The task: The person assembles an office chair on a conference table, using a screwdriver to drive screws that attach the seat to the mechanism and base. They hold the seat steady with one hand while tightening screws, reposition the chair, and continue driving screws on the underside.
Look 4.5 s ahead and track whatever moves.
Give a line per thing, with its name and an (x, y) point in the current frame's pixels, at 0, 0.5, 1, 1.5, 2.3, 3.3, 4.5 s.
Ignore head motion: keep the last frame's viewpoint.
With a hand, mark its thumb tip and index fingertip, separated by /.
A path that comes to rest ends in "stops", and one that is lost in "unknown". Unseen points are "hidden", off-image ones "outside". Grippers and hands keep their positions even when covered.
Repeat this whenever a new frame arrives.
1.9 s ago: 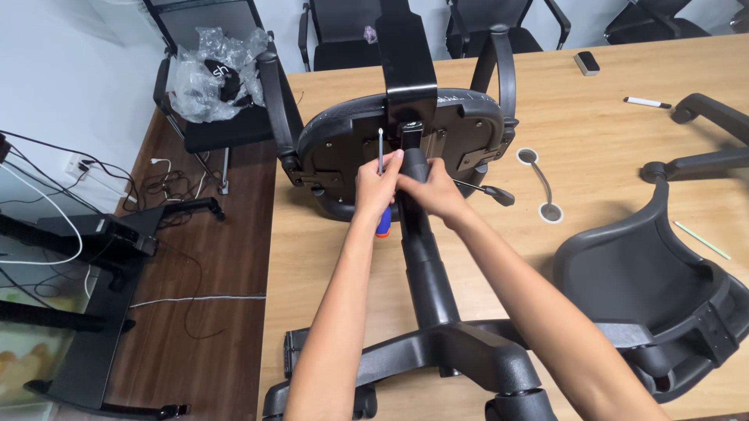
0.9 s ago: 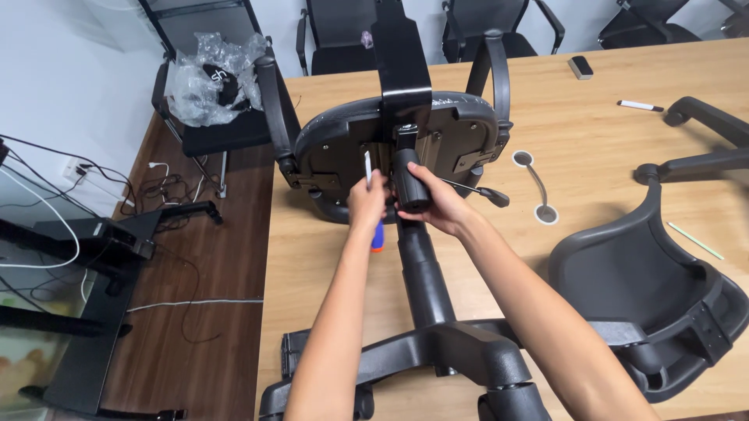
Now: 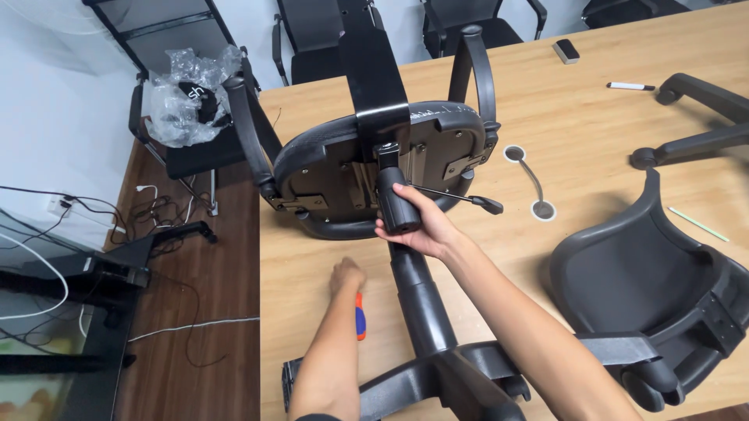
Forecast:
orange and blue screwdriver: (358, 302) (314, 363) stops
left hand: (360, 269)/(349, 262) (391, 173)/(396, 200) (375, 182)/(402, 190) (376, 181)/(370, 190) (374, 182)/(370, 182) stops
right hand: (397, 185)/(383, 202) (390, 195)/(378, 211) (372, 217)/(410, 193) (402, 206)/(379, 219) (406, 203)/(383, 212) (375, 217)/(408, 197) (374, 217)/(386, 212)

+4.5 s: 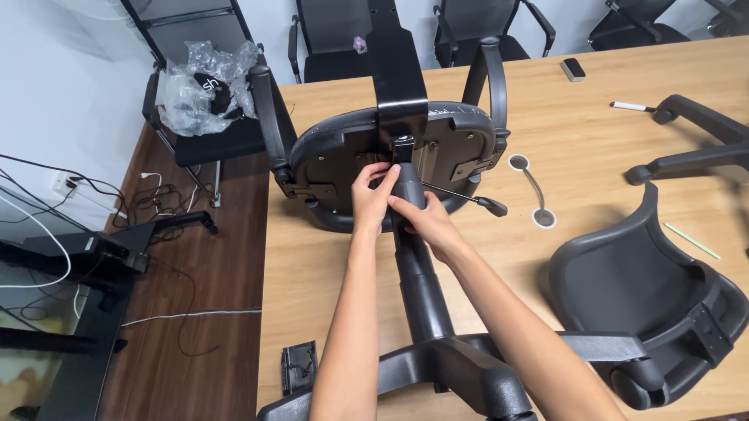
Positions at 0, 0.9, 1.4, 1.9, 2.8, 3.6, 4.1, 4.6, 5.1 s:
orange and blue screwdriver: (368, 285) (368, 285) (368, 285) (368, 285) (361, 257) (585, 186) (588, 198) stops
left hand: (396, 168)/(390, 165) (393, 168)/(388, 167) (394, 170)/(388, 168) (359, 214)/(360, 217) (347, 266)/(336, 265) (429, 166)/(426, 154) (421, 144)/(405, 114) (413, 145)/(403, 128) (415, 143)/(398, 108)
right hand: (394, 198)/(403, 196) (403, 191)/(402, 189) (414, 187)/(396, 195) (398, 204)/(394, 216) (371, 247)/(363, 249) (444, 183)/(429, 186) (454, 202)/(451, 208) stops

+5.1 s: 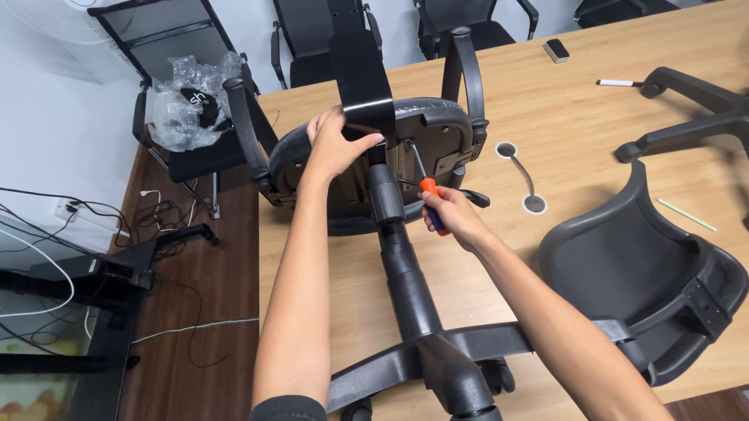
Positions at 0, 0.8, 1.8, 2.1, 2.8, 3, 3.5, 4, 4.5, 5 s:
orange and blue screwdriver: (428, 188) (428, 190) (426, 192) (417, 186) (415, 181) (412, 179) (409, 183) (410, 187) (409, 189) (410, 182)
left hand: (381, 141)/(361, 109) (388, 143)/(360, 109) (388, 140)/(349, 106) stops
right hand: (424, 194)/(419, 198) (425, 190)/(414, 196) (424, 186)/(411, 201) (415, 191)/(413, 194) (428, 195)/(433, 173) (427, 193)/(432, 167) (422, 194)/(423, 191) (426, 187)/(415, 195) (418, 196)/(422, 199) (419, 200)/(427, 193)

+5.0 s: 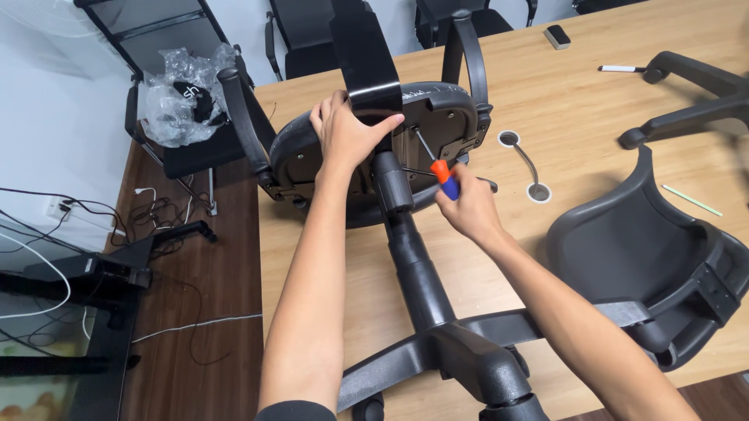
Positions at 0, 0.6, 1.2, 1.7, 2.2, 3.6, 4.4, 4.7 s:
left hand: (401, 121)/(365, 97) (402, 124)/(371, 100) (402, 124)/(373, 101) (404, 124)/(374, 100) (406, 125)/(376, 102) (449, 199)/(433, 211) (459, 205)/(471, 208) (461, 204)/(458, 195)
right hand: (439, 190)/(445, 182) (428, 188)/(431, 196) (437, 179)/(430, 193) (447, 172)/(430, 184) (455, 168)/(437, 181) (440, 174)/(431, 177) (451, 167)/(433, 178) (439, 176)/(431, 179)

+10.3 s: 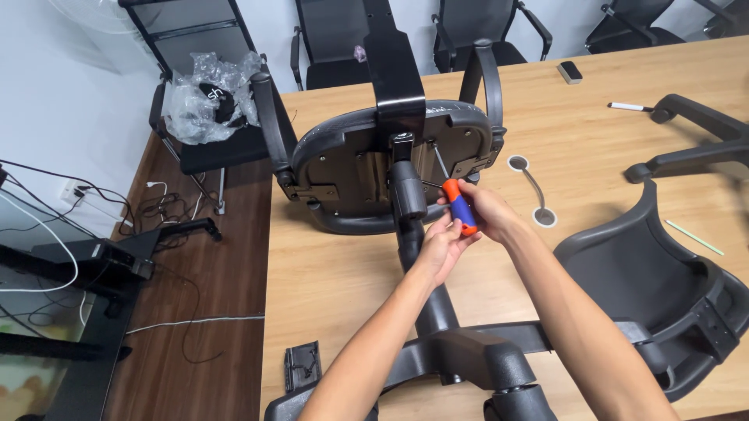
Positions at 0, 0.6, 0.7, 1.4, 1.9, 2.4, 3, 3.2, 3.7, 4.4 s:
orange and blue screwdriver: (452, 189) (451, 190) (449, 189) (446, 194) (452, 199) (456, 200) (378, 166) (335, 180) (279, 291) (314, 335)
small metal screw: (433, 144) (433, 145) (432, 144) (428, 147) (434, 147) (447, 142) (409, 152) hidden hidden hidden
left hand: (459, 217)/(467, 205) (453, 217)/(453, 198) (449, 213)/(457, 196) (449, 210)/(465, 206) (452, 213)/(467, 208) (457, 218)/(466, 208) (413, 174)/(405, 160) (364, 185)/(359, 176) (296, 295)/(294, 295) (317, 351)/(311, 350)
right hand: (463, 176)/(444, 190) (458, 180)/(446, 191) (459, 182)/(444, 188) (454, 178)/(447, 187) (434, 150)/(428, 159) (444, 143)/(440, 151) (408, 161)/(410, 171) (360, 188)/(368, 202) (288, 312)/(278, 296) (300, 330)/(308, 331)

